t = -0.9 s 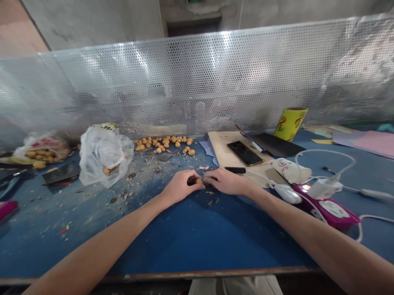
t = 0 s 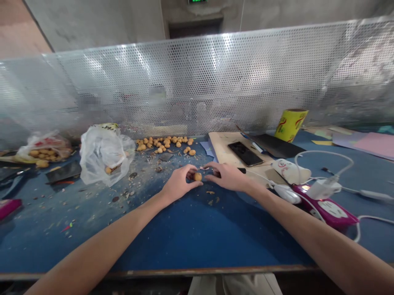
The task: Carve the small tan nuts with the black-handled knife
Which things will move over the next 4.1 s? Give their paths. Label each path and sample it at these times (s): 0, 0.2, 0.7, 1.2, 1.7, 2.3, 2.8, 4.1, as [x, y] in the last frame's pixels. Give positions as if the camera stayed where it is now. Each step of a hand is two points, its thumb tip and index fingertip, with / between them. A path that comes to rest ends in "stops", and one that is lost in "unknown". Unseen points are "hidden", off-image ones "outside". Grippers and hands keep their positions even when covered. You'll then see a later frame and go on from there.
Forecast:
small tan nut: [198, 176] [201, 176] [207, 173] [207, 173] [207, 172] hidden hidden hidden
dark gray piece of sandpaper: [215, 173] [212, 175] [216, 174] [216, 174] [216, 173] [205, 162] [206, 165] [192, 177]
left hand: [203, 184]/[200, 173] [204, 183]/[199, 170] [197, 177]/[194, 170] [176, 167]/[172, 160] [179, 159]/[173, 147] [203, 175]/[199, 161] [200, 175]/[201, 168] [200, 189]/[199, 162]
right hand: [206, 176]/[204, 169] [203, 180]/[200, 170] [207, 176]/[203, 171] [207, 176]/[203, 171] [207, 176]/[203, 171] [199, 180]/[199, 175] [203, 172]/[208, 171] [202, 187]/[190, 184]

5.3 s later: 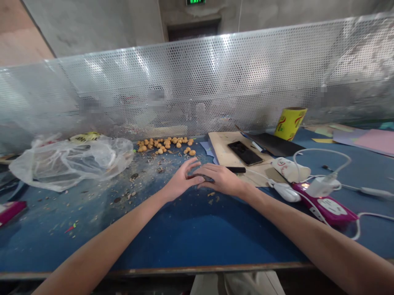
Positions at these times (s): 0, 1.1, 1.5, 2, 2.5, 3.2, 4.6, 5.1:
dark gray piece of sandpaper: [198, 174] [200, 174] [201, 173] [206, 174] [205, 177] [207, 177] [209, 175] [206, 178]
left hand: [203, 177]/[198, 159] [203, 173]/[204, 180] [204, 174]/[208, 181] [202, 174]/[205, 182] [202, 174]/[204, 183] [205, 178]/[203, 187] [203, 175]/[201, 185] [206, 180]/[200, 190]
right hand: [200, 186]/[193, 175] [202, 177]/[194, 172] [203, 176]/[195, 169] [203, 178]/[195, 168] [202, 183]/[192, 170] [205, 183]/[193, 170] [207, 178]/[196, 169] [205, 184]/[194, 175]

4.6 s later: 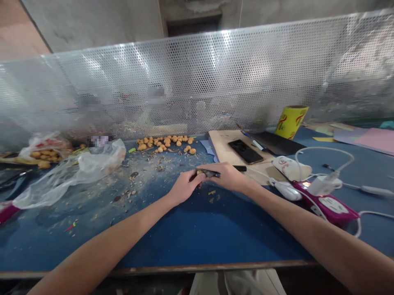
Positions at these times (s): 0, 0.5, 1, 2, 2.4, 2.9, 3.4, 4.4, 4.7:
small tan nut: [200, 174] hidden hidden [201, 176] [201, 173] [203, 181] stops
dark gray piece of sandpaper: [209, 174] [207, 177] [203, 179] [207, 179] [207, 177] [208, 181] [208, 179] [211, 182] [211, 182]
right hand: [207, 177]/[197, 167] [205, 182]/[195, 173] [206, 179]/[199, 176] [205, 184]/[197, 172] [206, 181]/[197, 170] [205, 190]/[197, 175] [206, 182]/[198, 173] stops

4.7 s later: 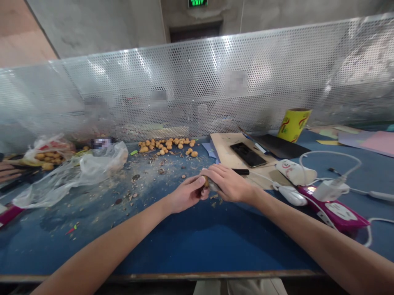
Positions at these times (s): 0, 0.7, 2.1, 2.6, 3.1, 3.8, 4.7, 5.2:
small tan nut: [206, 184] [204, 181] [204, 182] [205, 183] [205, 188] [204, 180] [203, 178] [199, 175]
dark gray piece of sandpaper: [213, 186] [211, 184] [211, 185] [212, 187] [212, 189] [214, 178] [210, 178] [208, 178]
left hand: [204, 178]/[204, 186] [203, 174]/[205, 185] [202, 174]/[204, 187] [203, 175]/[206, 188] [206, 179]/[209, 186] [200, 173]/[206, 184] [208, 186]/[202, 177] [205, 182]/[198, 176]
right hand: [210, 187]/[200, 177] [209, 185]/[200, 176] [206, 189]/[200, 177] [208, 192]/[200, 179] [208, 193]/[201, 181] [213, 182]/[202, 173] [207, 167]/[201, 177] [204, 173]/[202, 178]

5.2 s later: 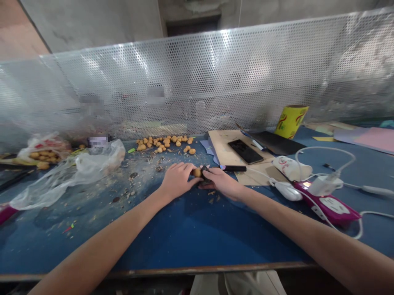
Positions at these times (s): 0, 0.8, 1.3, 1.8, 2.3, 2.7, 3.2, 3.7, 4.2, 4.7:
small tan nut: [197, 172] [195, 174] [197, 176] [198, 177] [200, 181] stops
left hand: [202, 179]/[195, 173] [199, 177]/[194, 173] [202, 181]/[197, 177] [204, 182]/[197, 178] [206, 187]/[198, 181] stops
right hand: [201, 170]/[199, 175] [204, 182]/[204, 175] [207, 186]/[210, 177] [207, 180]/[207, 178] [206, 179]/[202, 179] [206, 180]/[202, 182] stops

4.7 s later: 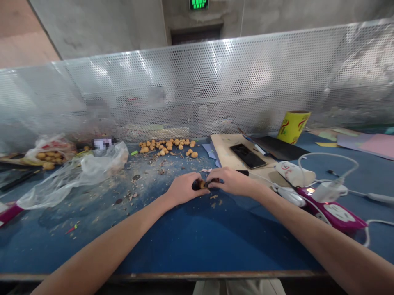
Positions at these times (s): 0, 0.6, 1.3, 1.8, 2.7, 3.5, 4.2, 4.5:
right hand: [209, 185]/[207, 188] [209, 185]/[206, 187] [209, 184]/[206, 186] [208, 184]/[205, 186] [207, 183]/[204, 187] [207, 180]/[205, 182] [209, 178]/[207, 180] [207, 181]/[204, 185]

